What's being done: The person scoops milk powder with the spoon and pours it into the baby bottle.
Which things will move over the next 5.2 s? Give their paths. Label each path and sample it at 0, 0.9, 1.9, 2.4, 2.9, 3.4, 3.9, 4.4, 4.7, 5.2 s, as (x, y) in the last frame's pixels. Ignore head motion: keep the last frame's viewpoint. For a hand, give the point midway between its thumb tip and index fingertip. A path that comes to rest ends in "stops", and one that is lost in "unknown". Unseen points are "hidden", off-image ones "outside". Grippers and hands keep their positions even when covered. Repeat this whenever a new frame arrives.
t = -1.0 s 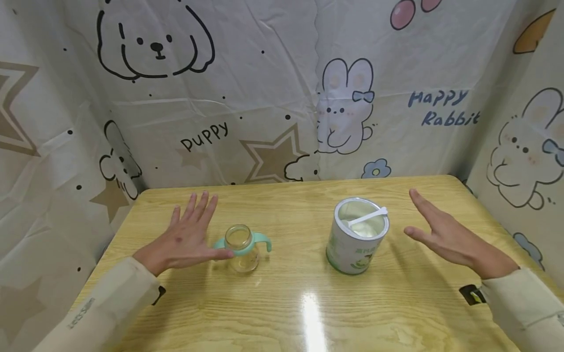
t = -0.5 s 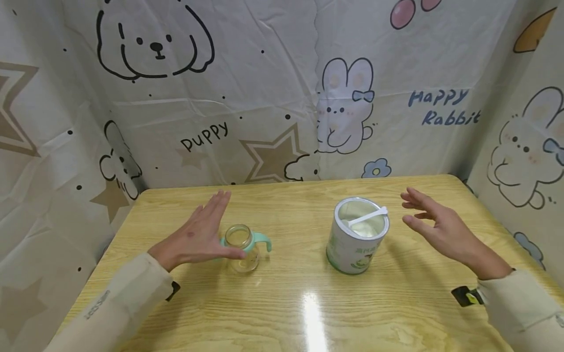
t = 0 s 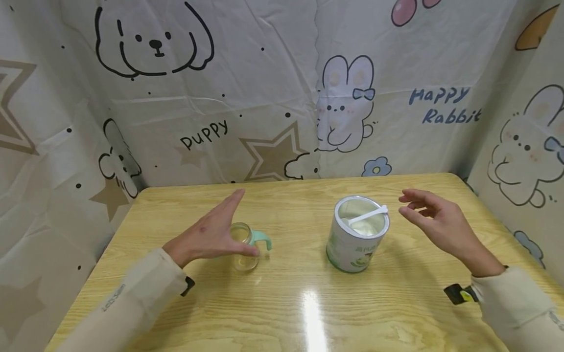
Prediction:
left hand: (253, 216) (281, 214) (315, 224) (329, 228) (342, 223) (355, 222) (354, 221) stops
right hand: (397, 199) (391, 201) (380, 209) (380, 205) (384, 204) (384, 209) (378, 209) (391, 202) (396, 201) (396, 199)

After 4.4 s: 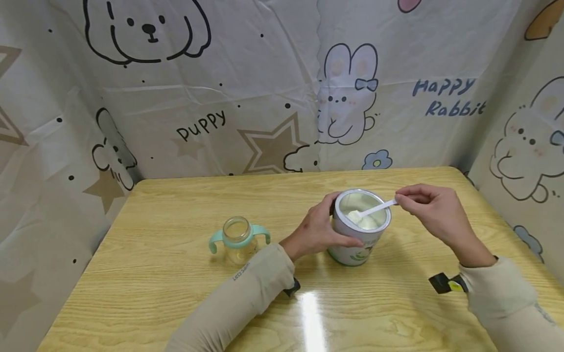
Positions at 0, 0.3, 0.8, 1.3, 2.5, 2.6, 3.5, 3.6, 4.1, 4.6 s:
white plastic measuring spoon: (374, 209) (376, 209) (375, 207) (376, 201) (375, 195) (374, 194) (363, 189) (362, 188) (354, 188) (347, 188)
left hand: (353, 216) (353, 216) (351, 215) (338, 215) (292, 216) (288, 215) (255, 219) (252, 221) (244, 226) (244, 226)
right hand: (392, 197) (398, 196) (398, 194) (400, 191) (398, 187) (397, 186) (385, 180) (384, 180) (377, 180) (370, 180)

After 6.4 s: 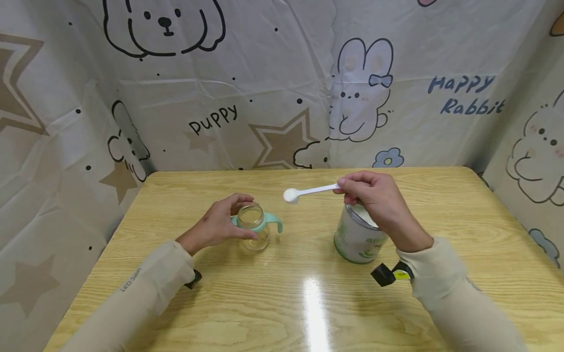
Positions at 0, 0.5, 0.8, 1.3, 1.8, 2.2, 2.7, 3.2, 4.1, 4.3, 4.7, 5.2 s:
white plastic measuring spoon: (312, 191) (294, 192) (288, 191) (276, 195) (268, 201) (266, 206) (265, 210) (263, 211) (272, 201) (274, 200) (281, 193) (301, 185)
left hand: (256, 217) (256, 217) (256, 217) (255, 217) (255, 217) (255, 217) (255, 217) (255, 217) (256, 217) (256, 216) (259, 211) (271, 206)
right hand: (337, 182) (318, 184) (310, 185) (298, 189) (290, 195) (286, 200) (284, 206) (285, 209) (295, 197) (298, 196) (307, 188) (328, 180)

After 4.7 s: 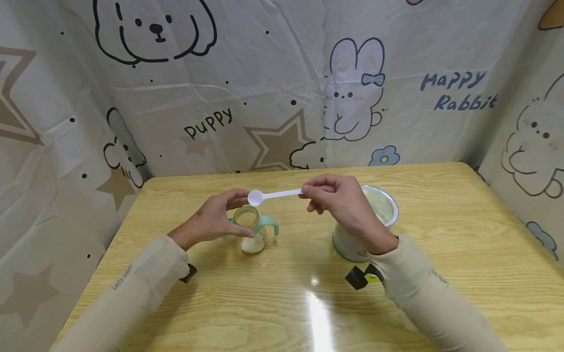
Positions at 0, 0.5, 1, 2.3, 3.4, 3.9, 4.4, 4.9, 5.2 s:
white plastic measuring spoon: (276, 195) (296, 186) (314, 182) (364, 184) (387, 196) (377, 205) (379, 215) (377, 214) (385, 210)
left hand: (255, 213) (267, 208) (279, 206) (315, 208) (344, 210) (352, 209) stops
right hand: (302, 189) (323, 180) (340, 178) (388, 182) (407, 194) (391, 203) (387, 211) (381, 201) (395, 195)

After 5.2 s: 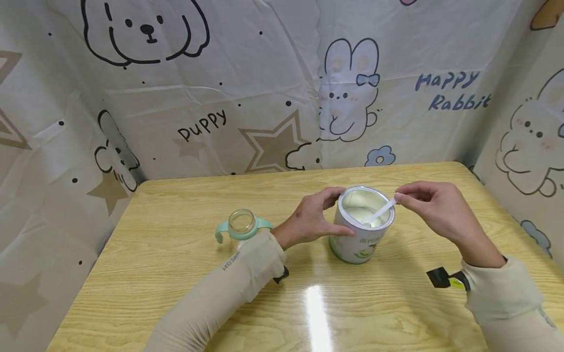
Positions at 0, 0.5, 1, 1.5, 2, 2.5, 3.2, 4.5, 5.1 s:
white plastic measuring spoon: (381, 211) (378, 211) (378, 207) (381, 204) (381, 198) (377, 193) (362, 188) (328, 189) (310, 189)
right hand: (391, 195) (395, 197) (401, 194) (403, 194) (404, 190) (401, 186) (386, 182) (351, 182) (334, 182)

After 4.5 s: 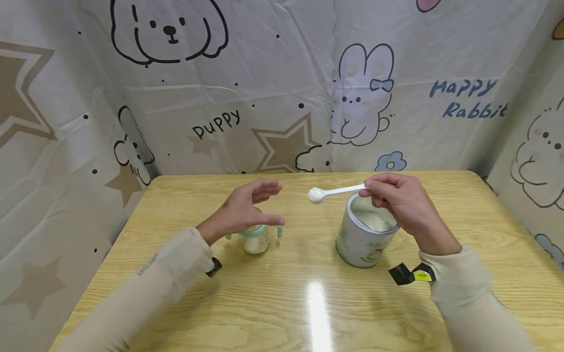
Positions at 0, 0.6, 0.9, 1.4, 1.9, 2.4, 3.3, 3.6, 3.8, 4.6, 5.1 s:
white plastic measuring spoon: (338, 191) (320, 191) (309, 192) (295, 194) (283, 197) (272, 202) (265, 213) (264, 214) (265, 214) (268, 209) (279, 205)
left hand: (281, 202) (268, 207) (263, 210) (261, 216) (261, 220) (260, 220) (259, 218) (259, 218) (259, 218) (260, 216) (263, 211)
right hand: (362, 185) (344, 185) (334, 187) (320, 190) (307, 192) (296, 198) (282, 212) (284, 213) (284, 213) (291, 206) (302, 199)

